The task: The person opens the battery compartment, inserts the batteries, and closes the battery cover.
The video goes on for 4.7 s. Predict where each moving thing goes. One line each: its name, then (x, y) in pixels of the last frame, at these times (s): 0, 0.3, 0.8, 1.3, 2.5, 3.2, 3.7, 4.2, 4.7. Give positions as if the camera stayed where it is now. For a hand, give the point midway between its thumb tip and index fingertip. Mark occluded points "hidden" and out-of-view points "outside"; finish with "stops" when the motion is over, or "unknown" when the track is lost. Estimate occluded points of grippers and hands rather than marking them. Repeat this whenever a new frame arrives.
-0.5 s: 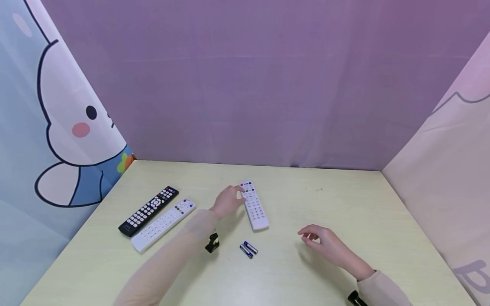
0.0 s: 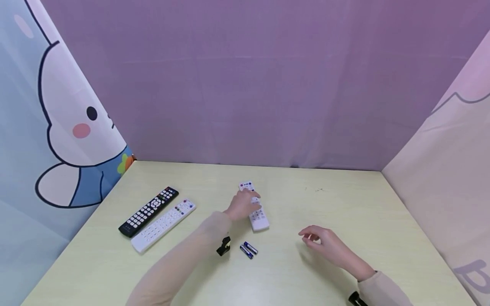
white remote control: (254, 206) (254, 206) (254, 206) (243, 205) (234, 205) (232, 206) (230, 200) (235, 195) (237, 194)
left hand: (259, 202) (262, 207) (262, 212) (249, 214) (237, 207) (234, 208) (232, 199) stops
right hand: (300, 238) (301, 238) (300, 238) (300, 240) (299, 240) (297, 239) (290, 237) (282, 236) (272, 233)

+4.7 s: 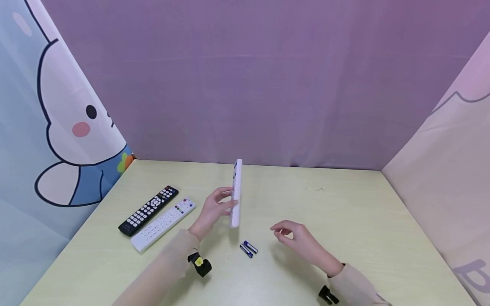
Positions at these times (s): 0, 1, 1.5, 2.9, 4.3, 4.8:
white remote control: (237, 193) (239, 193) (241, 196) (241, 210) (241, 214) (241, 216)
left hand: (233, 196) (235, 198) (237, 202) (216, 189) (216, 194) (218, 195)
right hand: (272, 233) (256, 225) (252, 225) (259, 236) (252, 233) (249, 235)

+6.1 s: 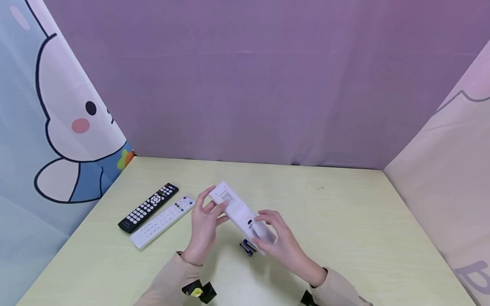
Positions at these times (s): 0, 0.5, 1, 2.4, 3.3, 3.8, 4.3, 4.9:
white remote control: (241, 217) (239, 218) (238, 219) (211, 221) (199, 222) stops
white battery cover: (262, 232) (262, 231) (262, 230) (288, 223) (293, 226) stops
left hand: (218, 196) (216, 197) (215, 198) (185, 204) (175, 206) stops
right hand: (254, 231) (254, 230) (256, 226) (282, 222) (289, 226) (290, 230) (289, 231) (283, 228)

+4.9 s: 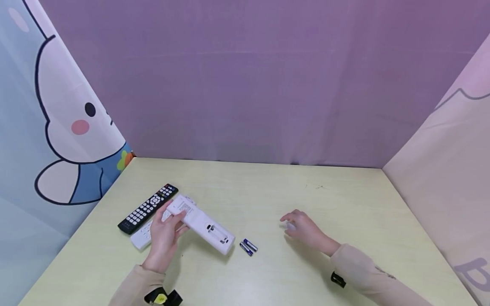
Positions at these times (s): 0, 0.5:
right hand: (282, 227) (266, 232)

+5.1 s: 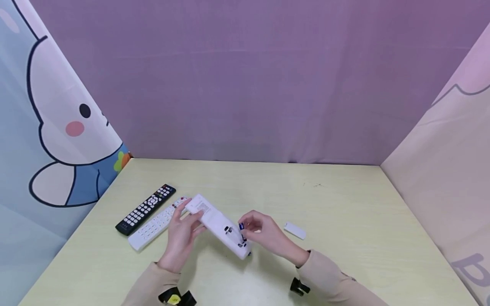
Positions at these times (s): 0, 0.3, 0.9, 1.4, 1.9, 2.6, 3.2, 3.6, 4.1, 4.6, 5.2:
white remote control: (219, 226) (221, 226) (223, 226) (223, 226) (223, 225) (223, 226) (223, 226) (223, 226) (219, 228) (213, 229) (203, 229)
blue and silver battery: (243, 230) (242, 232) (240, 235) (241, 238) (240, 239) (239, 241) (239, 242) (239, 242) (235, 242) (226, 242) (217, 242)
left hand: (193, 208) (195, 207) (197, 207) (199, 206) (199, 206) (198, 206) (199, 207) (198, 208) (195, 208) (187, 210) (176, 213)
right hand: (239, 229) (238, 229) (236, 232) (235, 236) (235, 245) (237, 249) (237, 252) (237, 253) (235, 246) (242, 236) (242, 240)

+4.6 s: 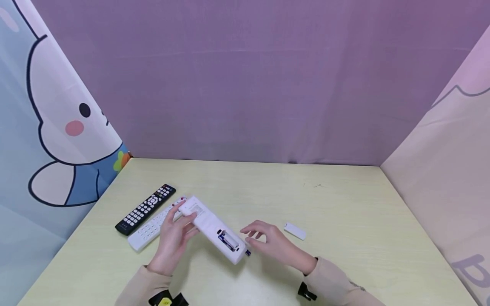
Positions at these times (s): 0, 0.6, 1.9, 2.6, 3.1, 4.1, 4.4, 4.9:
white remote control: (213, 229) (203, 229) (199, 229) (200, 229) (204, 229) (211, 230) (214, 229) (218, 227)
blue and silver battery: (227, 242) (217, 242) (214, 242) (214, 241) (218, 241) (226, 242) (228, 242) (233, 241)
blue and silver battery: (247, 252) (247, 252) (243, 248) (242, 244) (247, 239) stops
left hand: (187, 210) (176, 213) (172, 212) (172, 212) (176, 211) (186, 211) (189, 210) (194, 208)
right hand: (242, 236) (242, 240) (238, 247) (239, 248) (244, 242) (241, 237) (239, 240) (238, 243)

